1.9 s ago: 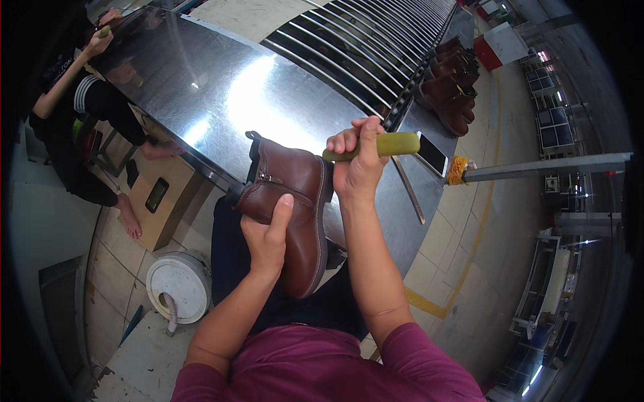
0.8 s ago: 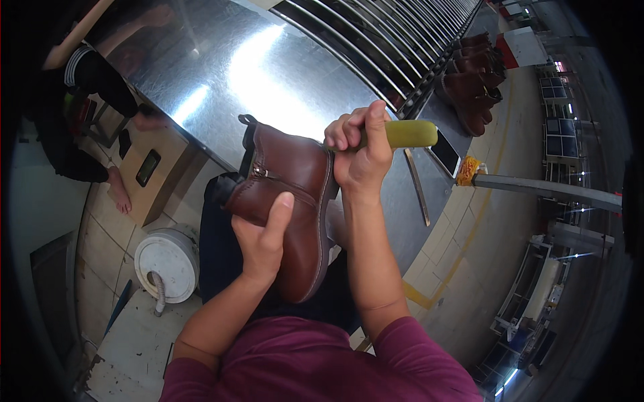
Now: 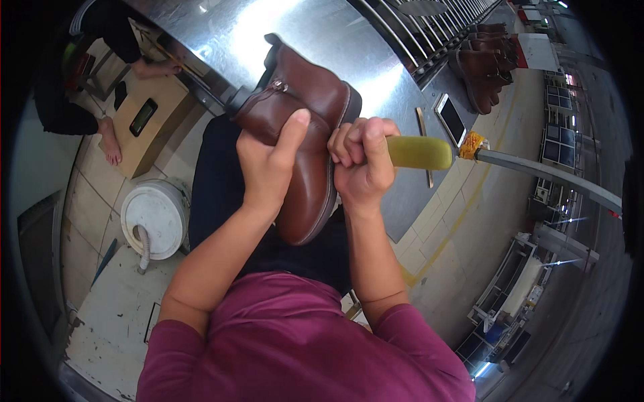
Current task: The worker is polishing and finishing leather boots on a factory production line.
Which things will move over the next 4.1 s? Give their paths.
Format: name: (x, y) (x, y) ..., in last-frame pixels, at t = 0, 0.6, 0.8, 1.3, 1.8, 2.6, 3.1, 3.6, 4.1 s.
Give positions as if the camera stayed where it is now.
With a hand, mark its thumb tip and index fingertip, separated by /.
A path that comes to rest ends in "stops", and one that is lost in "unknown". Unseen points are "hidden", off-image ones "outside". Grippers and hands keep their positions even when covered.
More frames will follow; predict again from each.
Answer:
olive-green tapered polishing tool: (402, 152) (436, 142) (425, 99) (421, 99) (424, 101) (414, 112) (469, 126) (500, 84) (414, 112)
brown leather zip boot: (304, 136) (313, 145) (255, 166) hidden outside hidden hidden hidden hidden
brown leather Chelsea boot: (477, 80) (477, 80) (477, 80) (477, 80) (477, 80) (477, 80) (477, 80) (472, 79) (375, 108)
left hand: (302, 115)/(297, 115) (322, 113)/(309, 113) (250, 136)/(233, 119) unknown
right hand: (378, 125)/(360, 141) (423, 127)/(409, 126) (409, 92)/(403, 93) (407, 92)/(400, 90) (409, 92)/(400, 91) (407, 110)/(401, 101) (462, 109)/(465, 107) (483, 76)/(488, 74) (403, 98)/(427, 94)

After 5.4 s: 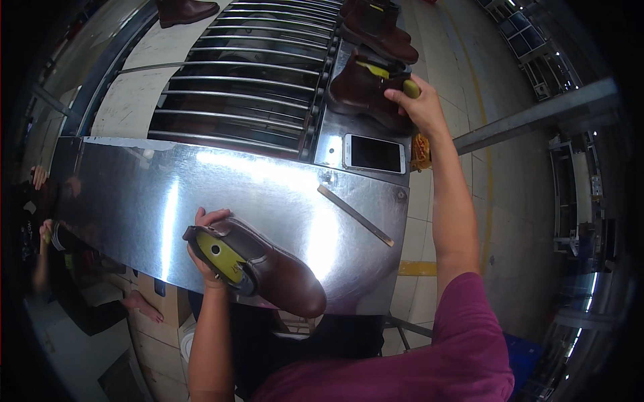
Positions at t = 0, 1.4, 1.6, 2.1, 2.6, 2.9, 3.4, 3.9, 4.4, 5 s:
olive-green tapered polishing tool: (411, 89) hidden hidden hidden hidden (439, 177) (324, 238) (348, 246) (344, 250) (338, 254)
brown leather Chelsea boot: (260, 269) (256, 258) (254, 258) (258, 258) (263, 262) (267, 259) (269, 258) (269, 258) (269, 258) (267, 265)
brown leather Chelsea boot: (370, 94) (375, 113) stops
pair of brown leather boots: (376, 28) (375, 26) (374, 25) (377, 56) (378, 66) stops
left hand: (210, 241)/(224, 219) (206, 229)/(230, 224) (205, 229)/(231, 224) (211, 228)/(230, 213) (206, 215)/(228, 201) (206, 206)/(223, 195) (167, 229)/(162, 215) outside unknown
right hand: (387, 93)/(393, 82) (376, 22)/outside (378, 23)/(382, 3) (393, 58)/(390, 31) (410, 67)/(394, 37) (405, 117)/(402, 85) (325, 199)/(322, 186) (346, 201)/(341, 193) (349, 188)/(339, 186) (342, 212)/(335, 205)

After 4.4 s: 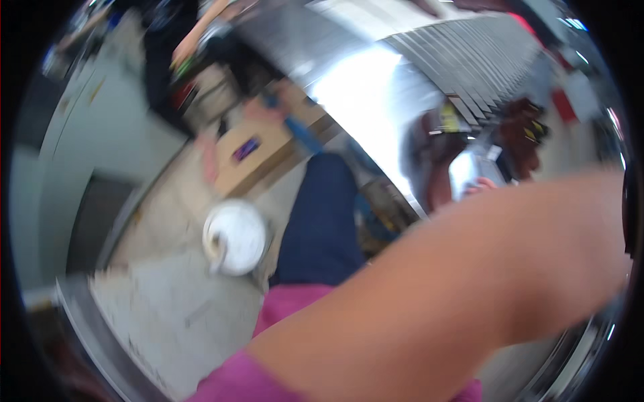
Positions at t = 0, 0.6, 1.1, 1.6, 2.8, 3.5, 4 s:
olive-green tapered polishing tool: (455, 213) (451, 212) (454, 213) (456, 217) (458, 167) (446, 158) (447, 163)
brown leather Chelsea boot: (443, 161) (437, 166) (368, 161) (348, 181) (358, 198) (373, 204) (367, 204)
left hand: (557, 226)/(570, 189) (455, 160)/(417, 116) (352, 135)/(361, 131) (335, 182)/(336, 160) (351, 214)/(362, 174) (359, 197)/(373, 183) (354, 197)/(367, 183)
right hand: (477, 180)/(470, 177) (473, 185)/(471, 178) (476, 186)/(475, 180) (477, 188)/(476, 182) (465, 154)/(464, 150) (460, 141)/(448, 144) (454, 147)/(445, 149)

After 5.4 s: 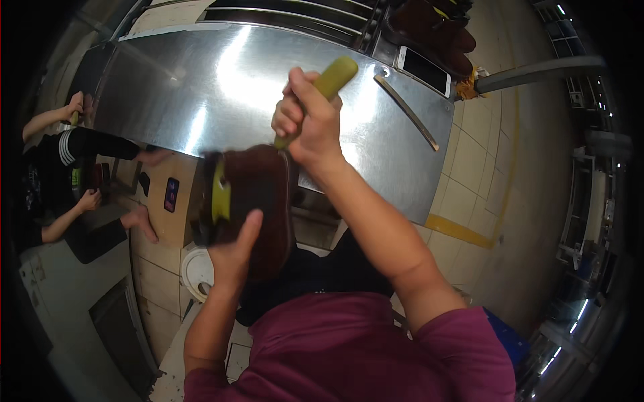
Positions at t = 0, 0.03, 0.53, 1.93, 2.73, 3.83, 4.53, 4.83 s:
olive-green tapered polishing tool: (318, 98) (317, 92) (406, 105) (414, 150) (389, 216) (447, 195) (367, 94) (355, 69)
brown leather Chelsea boot: (254, 206) (253, 204) (321, 154) (324, 155) (326, 159) (337, 181) (329, 173) (327, 167)
left hand: (257, 212)/(231, 185) (253, 206)/(233, 180) (304, 124)/(306, 121) (305, 125)/(310, 126) (310, 122)/(312, 127) (298, 224)/(332, 204) (306, 230)/(346, 207) (321, 223)/(358, 199)
right hand: (304, 74)/(298, 93) (299, 69)/(294, 87) (399, 78)/(389, 83) (413, 112)/(399, 125) (334, 189)/(344, 188) (441, 173)/(429, 165) (333, 82)/(338, 86) (330, 50)/(332, 55)

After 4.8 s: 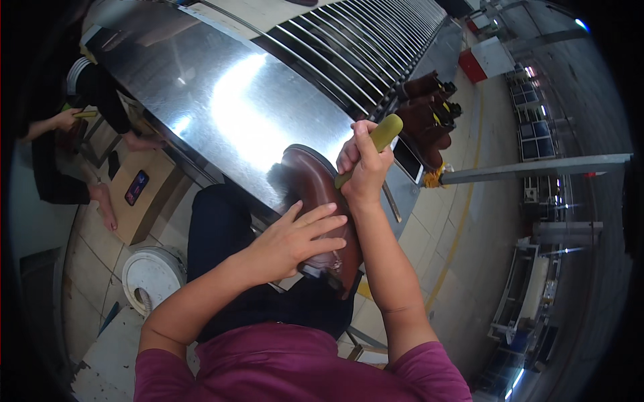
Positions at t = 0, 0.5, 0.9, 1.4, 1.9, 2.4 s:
olive-green tapered polishing tool: (372, 147) (382, 155) (412, 209) (391, 164) (392, 165) (380, 173)
brown leather Chelsea boot: (322, 213) (327, 211) (339, 205) (338, 207) (332, 208) (80, 339)
left hand: (301, 258)/(342, 243) (307, 250)/(345, 237) (319, 233)/(360, 216) (330, 224)/(363, 211) (327, 225)/(358, 209) (111, 353)/(81, 344)
right hand: (363, 128)/(359, 130) (381, 133)/(375, 132) (400, 197)/(397, 197) (383, 157)/(376, 153) (383, 159)/(374, 153) (379, 158)/(372, 149)

